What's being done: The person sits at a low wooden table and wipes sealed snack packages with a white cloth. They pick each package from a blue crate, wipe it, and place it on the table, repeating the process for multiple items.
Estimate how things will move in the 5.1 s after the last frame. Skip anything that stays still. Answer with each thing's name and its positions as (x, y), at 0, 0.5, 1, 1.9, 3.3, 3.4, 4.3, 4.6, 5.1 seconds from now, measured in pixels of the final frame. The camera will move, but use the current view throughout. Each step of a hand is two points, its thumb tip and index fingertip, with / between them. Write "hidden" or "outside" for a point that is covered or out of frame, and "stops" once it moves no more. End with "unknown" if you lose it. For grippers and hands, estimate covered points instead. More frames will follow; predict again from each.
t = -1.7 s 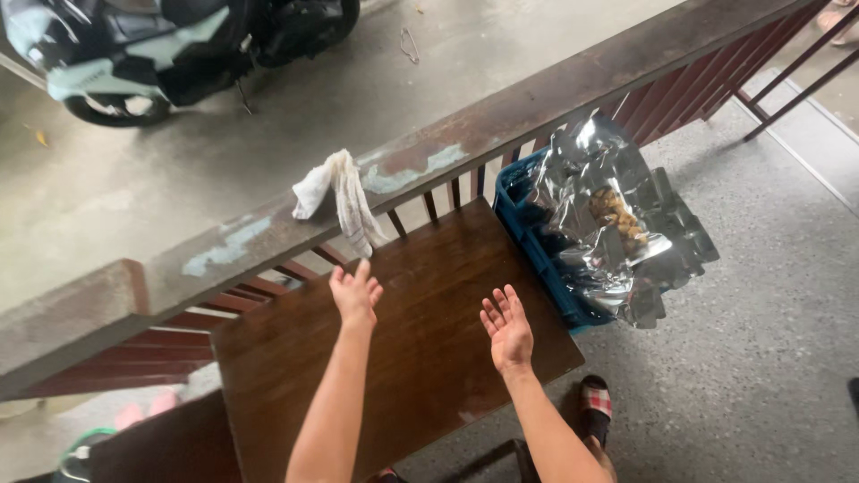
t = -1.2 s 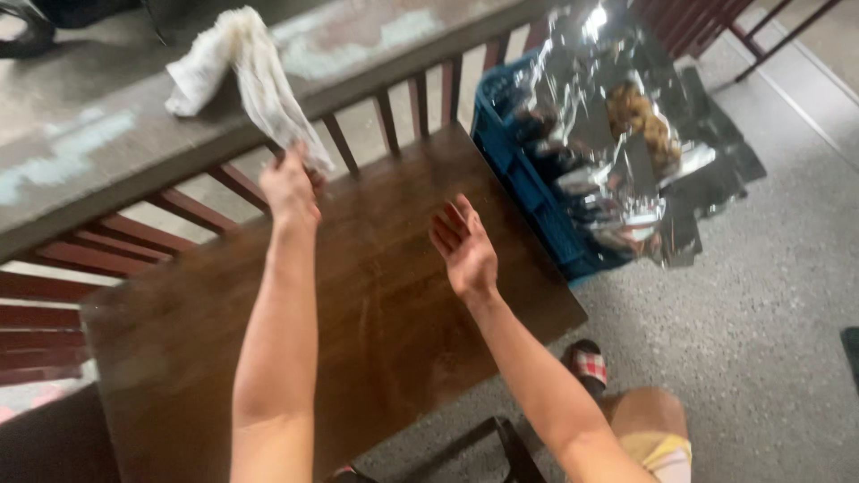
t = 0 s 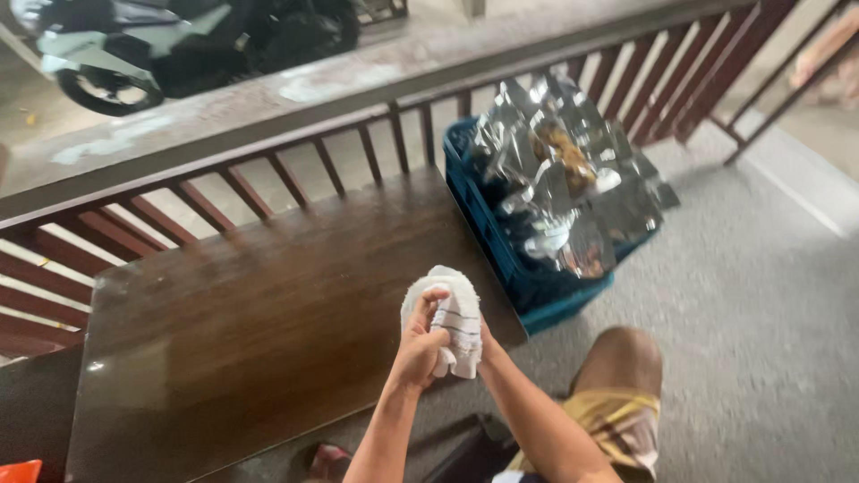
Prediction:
white cloth: (446, 317) (480, 258) (503, 252) (514, 284) (426, 293) (435, 295) (416, 311) (422, 306) (424, 326)
silver snack pouch: (565, 154) (565, 154) (565, 154) (502, 174) (395, 306) (401, 302) (373, 293) (385, 298) (386, 295)
left hand: (443, 341)/(444, 292) (471, 285)/(473, 282) (469, 252)/(465, 248) (500, 150)/(495, 162) (399, 292)/(399, 302) (396, 291)/(399, 301) (389, 292)/(393, 281) (392, 288)/(395, 286) (378, 289)/(384, 292)
right hand: (421, 302)/(419, 298) (445, 231)/(456, 213) (494, 218)/(488, 210) (506, 263)/(503, 239) (416, 284)/(408, 261) (418, 284)/(412, 266) (413, 289)/(399, 273) (418, 276)/(401, 269) (412, 300)/(400, 283)

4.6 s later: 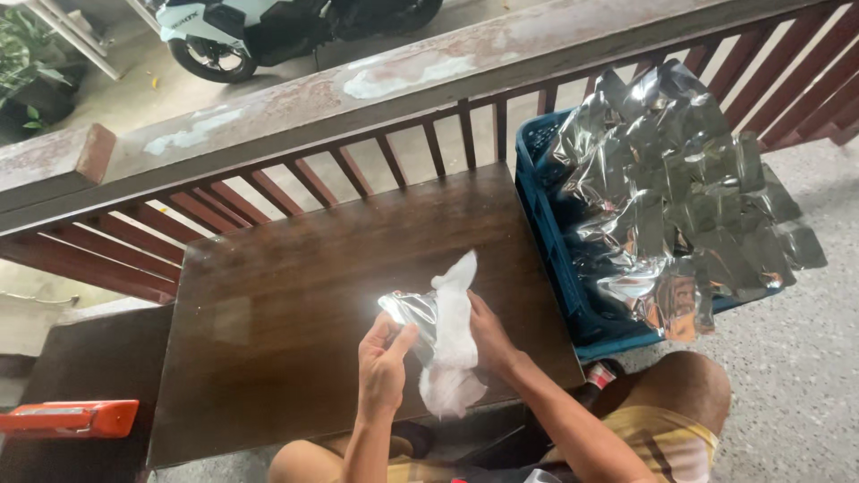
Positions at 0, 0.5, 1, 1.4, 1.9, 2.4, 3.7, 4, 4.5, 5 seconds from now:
white cloth: (454, 335) (453, 355) (461, 395) (495, 357) (472, 350) (482, 356) (446, 350) (451, 338) (480, 348) (468, 353)
silver snack pouch: (413, 322) (418, 315) (415, 327) (399, 367) (420, 364) (417, 348) (363, 298) (358, 300) (393, 341) (407, 336)
left hand: (414, 327)/(418, 324) (401, 321)/(409, 323) (406, 322)/(412, 315) (422, 353)/(406, 335) (441, 376)/(428, 349) (429, 333)/(419, 321) (328, 300)/(357, 282) (321, 310)/(347, 283) (405, 349)/(395, 328) (419, 354)/(406, 325)
right hand: (449, 312)/(435, 297) (441, 332)/(432, 310) (442, 377)/(434, 352) (464, 350)/(455, 329) (452, 358)/(441, 335) (454, 355)/(447, 334) (417, 359)/(412, 338) (422, 350)/(416, 330) (457, 337)/(453, 318) (473, 335)/(466, 325)

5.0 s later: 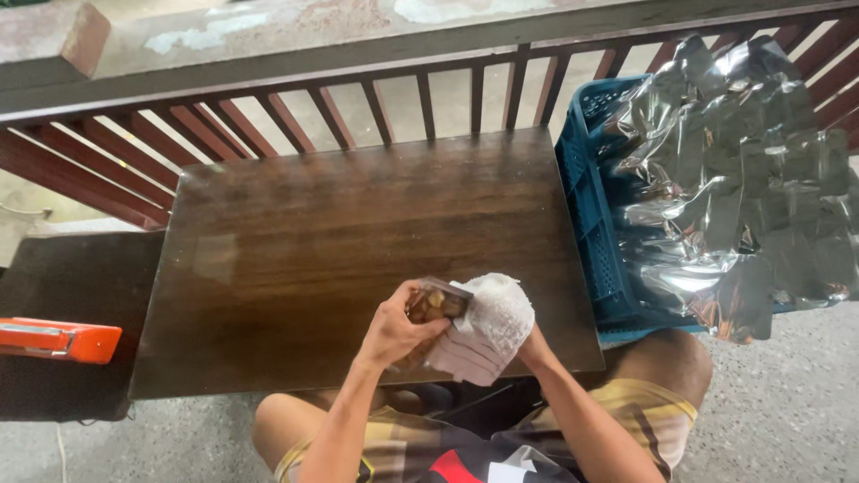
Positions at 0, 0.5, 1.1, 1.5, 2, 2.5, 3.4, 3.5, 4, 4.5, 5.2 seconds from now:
white cloth: (487, 325) (487, 329) (489, 329) (488, 331) (470, 318) (452, 312) (380, 260) (404, 262) (496, 241) (629, 349) (551, 256)
silver snack pouch: (435, 306) (440, 305) (432, 310) (428, 309) (417, 319) (375, 312) (167, 172) (172, 172) (199, 174) stops
silver snack pouch: (671, 212) (671, 212) (671, 212) (671, 212) (671, 212) (671, 212) (671, 212) (671, 212) (671, 212) (654, 241) (494, 242)
left hand: (444, 325)/(431, 292) (452, 290)/(445, 297) (449, 294)/(447, 298) (444, 295)/(447, 297) (442, 311)/(441, 308) (412, 304)/(403, 295) (212, 178)/(149, 174) (215, 179)/(163, 175) (314, 201)/(318, 210) (693, 221)/(757, 214) (531, 263)/(527, 264)
right hand: (496, 308)/(487, 295) (482, 313)/(475, 297) (481, 319)/(475, 300) (479, 324)/(473, 304) (464, 303)/(456, 290) (450, 281)/(436, 280) (333, 274)/(341, 258) (353, 265)/(363, 261) (471, 241)/(469, 209) (617, 338)/(619, 300) (507, 285)/(534, 247)

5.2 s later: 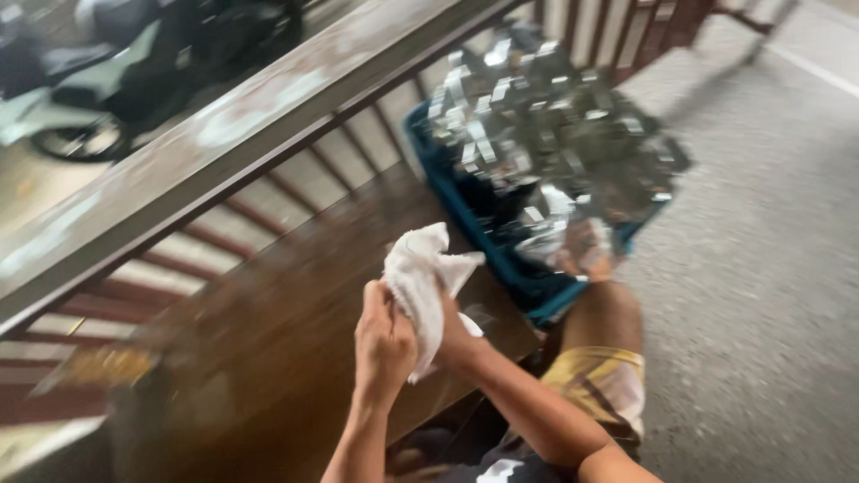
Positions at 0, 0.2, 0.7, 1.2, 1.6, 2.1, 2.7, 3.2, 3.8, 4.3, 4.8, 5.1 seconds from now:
white cloth: (423, 286) (406, 315) (363, 316) (372, 325) (375, 329) (419, 401) (416, 361) (416, 351) (429, 364) (435, 364) (437, 376) (435, 381)
silver snack pouch: (399, 288) (375, 299) (340, 337) (341, 332) (339, 338) (348, 369) (367, 393) (377, 376) (380, 358) (382, 363) (391, 385) (391, 389)
left hand: (397, 303)/(398, 305) (368, 319)/(367, 306) (351, 350)/(348, 332) (347, 358)/(345, 345) (348, 359)/(347, 348) (359, 371)/(338, 328) (383, 382)/(356, 369) (375, 361)/(348, 352) (373, 349)/(374, 347) (380, 353)/(385, 353) (382, 362)/(386, 362) (386, 358)/(389, 363)
right hand: (400, 327)/(402, 286) (364, 336)/(365, 299) (347, 353)/(344, 322) (356, 347)/(349, 316) (354, 353)/(346, 332) (394, 398)/(380, 392) (376, 368)/(364, 354) (395, 349)/(387, 342) (413, 362)/(404, 340) (410, 370)/(401, 348) (411, 383)/(402, 365) (413, 370)/(406, 365)

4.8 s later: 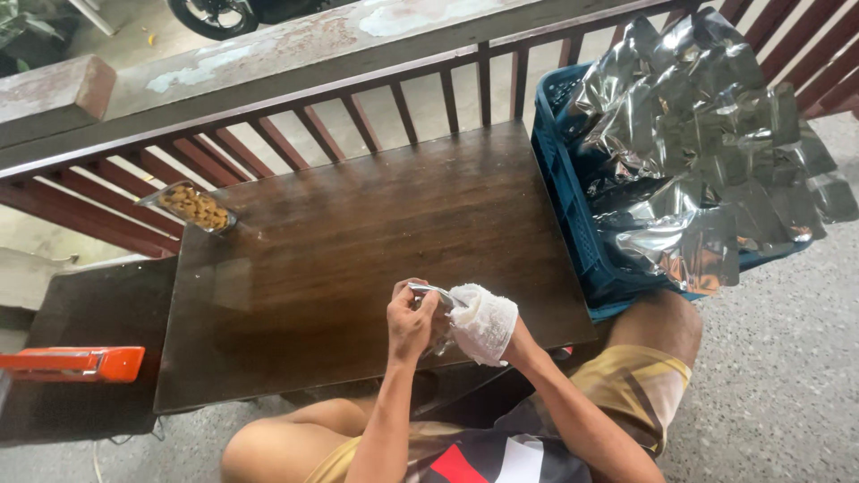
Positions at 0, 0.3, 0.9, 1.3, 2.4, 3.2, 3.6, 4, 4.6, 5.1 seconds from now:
white cloth: (483, 323) (479, 327) (457, 295) (465, 308) (419, 254) (563, 292) (598, 328) (588, 260) (442, 262) (484, 255)
silver snack pouch: (436, 315) (435, 316) (363, 269) (349, 294) (186, 213) (217, 205) stops
silver snack pouch: (678, 247) (678, 247) (678, 247) (678, 247) (678, 247) (678, 247) (639, 254) (483, 217) (429, 236) (428, 261)
left hand: (433, 292)/(435, 295) (437, 291)/(438, 296) (428, 288)/(424, 281) (432, 291)/(428, 284) (230, 225)/(192, 231) (497, 214)/(497, 217) (627, 254)/(628, 254) (500, 219)/(498, 188) (454, 276)/(447, 249) (427, 262)/(433, 244)
right hand: (457, 320)/(453, 301) (462, 309)/(455, 303) (436, 292)/(434, 285) (450, 286)/(446, 281) (415, 244)/(418, 237) (565, 259)/(562, 247) (587, 293)/(580, 276) (529, 263)/(538, 227) (445, 238)/(453, 218) (438, 248)/(434, 239)

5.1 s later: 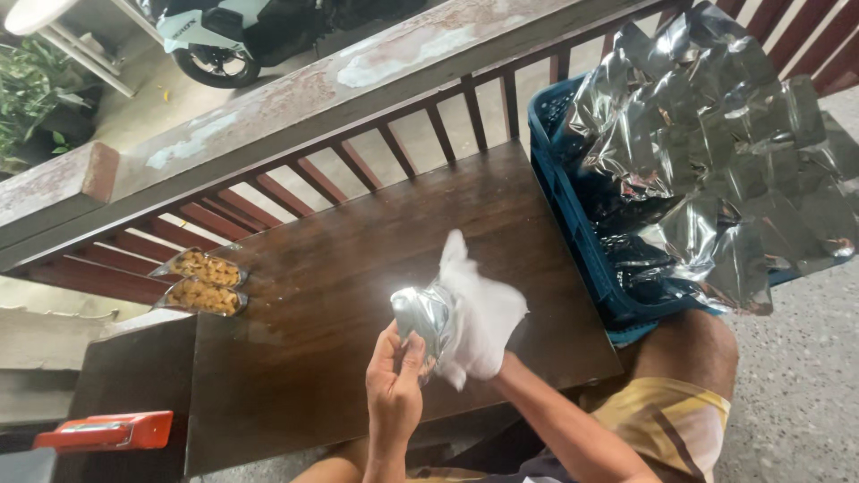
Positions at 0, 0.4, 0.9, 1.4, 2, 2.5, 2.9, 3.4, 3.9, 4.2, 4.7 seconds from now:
white cloth: (476, 315) (484, 303) (471, 360) (468, 344) (460, 363) (449, 355) (469, 355) (452, 386) (484, 331) (480, 330) (500, 351)
silver snack pouch: (423, 319) (430, 331) (405, 340) (425, 367) (401, 338) (368, 332) (372, 339) (371, 330) (386, 331) (439, 357) (437, 339)
left hand: (415, 334)/(420, 311) (421, 352)/(428, 336) (428, 347)/(398, 314) (444, 373)/(423, 348) (412, 323)/(388, 306) (328, 337)/(349, 317) (333, 328)/(354, 314) (330, 327)/(333, 315) (381, 311)/(363, 300) (462, 354)/(429, 340) (431, 319)/(412, 322)
right hand: (426, 315)/(422, 304) (442, 307)/(440, 295) (453, 357)/(441, 335) (428, 352)/(428, 346) (427, 341)/(420, 333) (402, 368)/(404, 338) (424, 354)/(426, 345) (418, 379)/(400, 355) (455, 328)/(450, 332) (447, 335)/(441, 327) (468, 343)/(461, 330)

